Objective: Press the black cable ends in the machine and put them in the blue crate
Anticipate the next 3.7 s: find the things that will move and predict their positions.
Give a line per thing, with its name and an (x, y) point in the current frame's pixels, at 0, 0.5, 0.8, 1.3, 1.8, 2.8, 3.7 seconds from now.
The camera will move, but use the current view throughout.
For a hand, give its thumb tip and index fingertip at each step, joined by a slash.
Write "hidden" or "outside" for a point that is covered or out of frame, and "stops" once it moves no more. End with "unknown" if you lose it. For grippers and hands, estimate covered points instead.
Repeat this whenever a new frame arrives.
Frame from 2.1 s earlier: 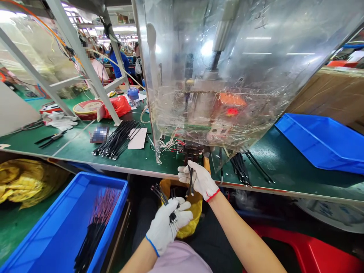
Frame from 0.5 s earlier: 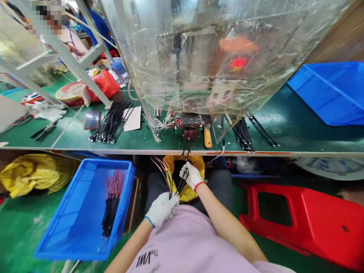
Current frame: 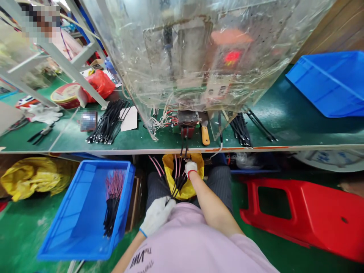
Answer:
bundle of black cables with red wire ends: (153, 187) (133, 193) (156, 173) (168, 154) (171, 152) (161, 184) (163, 178)
pair of black cables: (262, 127) (262, 127) (262, 127) (262, 127) (266, 109) (187, 162) (186, 151)

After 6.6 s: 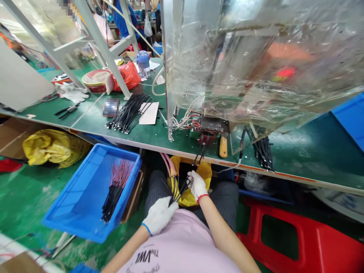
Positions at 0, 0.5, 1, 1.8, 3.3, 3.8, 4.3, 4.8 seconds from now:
bundle of black cables with red wire ends: (175, 188) (180, 187) (112, 185) hidden hidden hidden hidden hidden
pair of black cables: (199, 155) (199, 155) (199, 155) (196, 153) hidden hidden hidden (180, 171)
pair of black cables: hidden hidden hidden hidden hidden hidden (209, 186) (213, 170)
left hand: (175, 203)/(174, 210) (174, 206)/(173, 211) (110, 197)/(113, 199) (206, 150)/(202, 149) unknown

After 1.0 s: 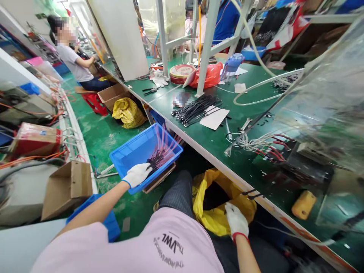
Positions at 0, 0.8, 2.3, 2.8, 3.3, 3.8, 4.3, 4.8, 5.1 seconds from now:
pair of black cables: (253, 194) (251, 184) hidden hidden hidden (217, 188) (225, 192) (228, 193) (221, 185)
pair of black cables: hidden hidden hidden hidden (263, 234) (282, 222) (273, 207) (267, 208) (270, 202)
left hand: (151, 168)/(151, 170) (279, 192)/(270, 186) unknown
right hand: (228, 204)/(225, 204) outside (300, 221)/(288, 212) unknown

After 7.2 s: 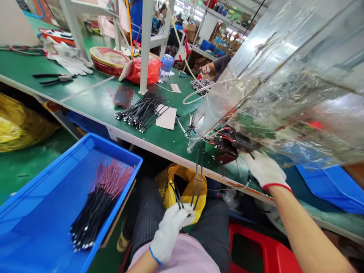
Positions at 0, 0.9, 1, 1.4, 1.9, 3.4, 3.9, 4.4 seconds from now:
pair of black cables: (177, 196) (200, 208) (203, 209) (224, 189) (202, 187) (194, 205) (194, 209) (168, 199)
pair of black cables: (198, 180) (219, 206) (222, 196) (224, 181) (217, 177) (215, 171) stops
right hand: (244, 152)/(244, 156) (234, 176)/(222, 171) (237, 167)/(228, 163) (230, 170)/(224, 176) (226, 158)/(226, 164) (199, 182)/(198, 184) unknown

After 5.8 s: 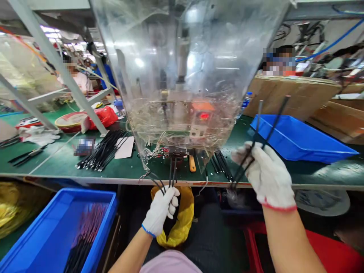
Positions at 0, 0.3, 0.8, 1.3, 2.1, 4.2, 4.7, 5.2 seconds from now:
pair of black cables: (156, 182) (145, 214) (157, 202) (144, 204) (144, 208) (151, 218) (134, 229) (126, 207)
pair of black cables: (172, 176) (167, 206) (165, 201) (157, 202) (155, 206) (164, 217) hidden hidden
pair of black cables: (257, 143) (184, 198) (174, 188) (177, 184) (174, 181) stops
left hand: (175, 189)/(178, 195) (163, 234)/(163, 244) (167, 205)/(171, 207) (159, 208)/(162, 209) (156, 216)/(160, 219) (161, 234)/(159, 248) (149, 250)/(143, 268) (139, 218)/(138, 200)
right hand: (253, 144)/(249, 144) (182, 190)/(180, 186) (171, 172)/(169, 175) (171, 165)/(171, 175) (173, 172)/(168, 182) (169, 198)/(166, 203) (174, 193)/(173, 199) (188, 197)/(189, 205)

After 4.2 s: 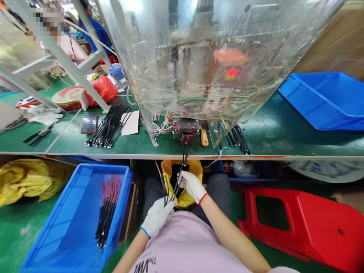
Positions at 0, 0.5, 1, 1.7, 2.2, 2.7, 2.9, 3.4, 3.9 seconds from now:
pair of black cables: (165, 188) (151, 197) (140, 181) (168, 156) (168, 155) (158, 191) (158, 177) (164, 174) (158, 183)
pair of black cables: (185, 155) (185, 155) (185, 155) (185, 155) (185, 149) (171, 197) (173, 190) (176, 172) (168, 177)
pair of black cables: hidden hidden hidden hidden (266, 131) (189, 171) (188, 167) (191, 160) (188, 155)
left hand: (175, 201)/(174, 211) (166, 213)/(162, 225) (154, 191)/(151, 174) (194, 160)/(191, 162) (193, 165)/(191, 164) (174, 205)/(175, 215) (178, 189)/(179, 191) (182, 175)/(185, 176) (174, 182)/(175, 182)
right hand: (180, 171)/(178, 175) (185, 166)/(184, 171) (200, 170)/(201, 177) (239, 121)/(243, 121) (271, 125)/(260, 125) (186, 169)/(183, 167) (183, 159)/(182, 157) (185, 143)/(185, 154) (184, 138)/(184, 147)

